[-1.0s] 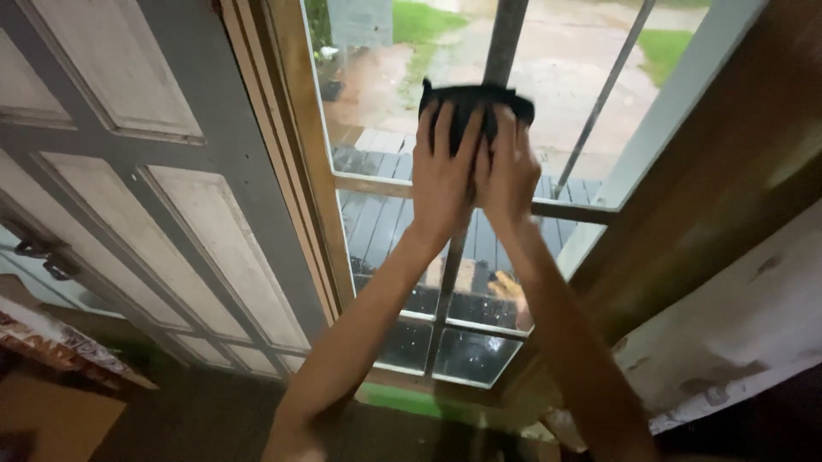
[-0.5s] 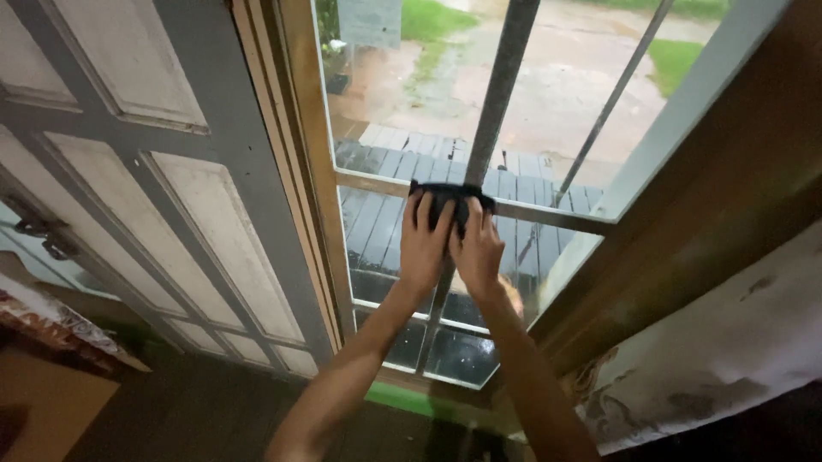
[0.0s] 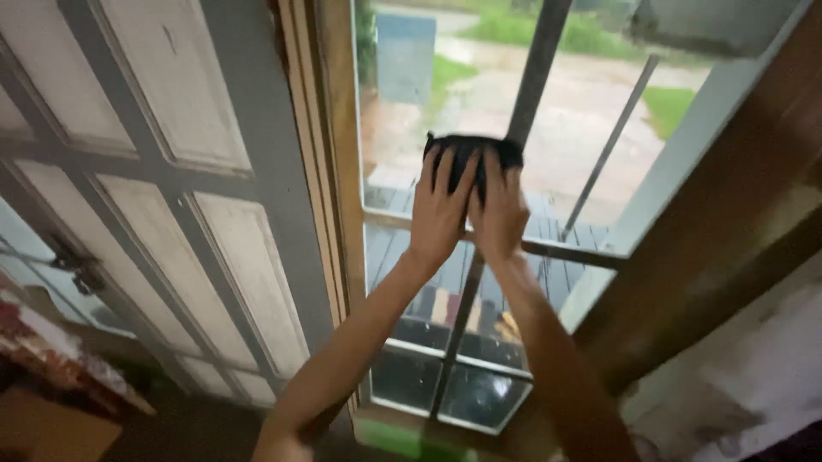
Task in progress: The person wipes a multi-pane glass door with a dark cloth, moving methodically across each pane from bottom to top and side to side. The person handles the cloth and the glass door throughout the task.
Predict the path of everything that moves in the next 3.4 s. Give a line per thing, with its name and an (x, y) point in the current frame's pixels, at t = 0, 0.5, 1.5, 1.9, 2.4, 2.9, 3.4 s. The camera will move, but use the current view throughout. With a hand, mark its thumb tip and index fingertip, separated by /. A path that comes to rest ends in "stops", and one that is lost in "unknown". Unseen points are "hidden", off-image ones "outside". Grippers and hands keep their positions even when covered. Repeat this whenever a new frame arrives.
dark cloth: (473, 160) (485, 23) outside (433, 144) outside (378, 140) (380, 271)
left hand: (476, 202)/(480, 152) (464, 66)/(480, 19) (404, 46)/outside (427, 177)/(438, 131) (373, 34)/outside (374, 173)/(377, 136) (375, 280)/(378, 263)
right hand: (477, 181)/(486, 149) (487, 60)/(502, 6) outside (436, 175)/(445, 126) (398, 40)/outside (389, 168)/(387, 135) (384, 281)/(384, 259)

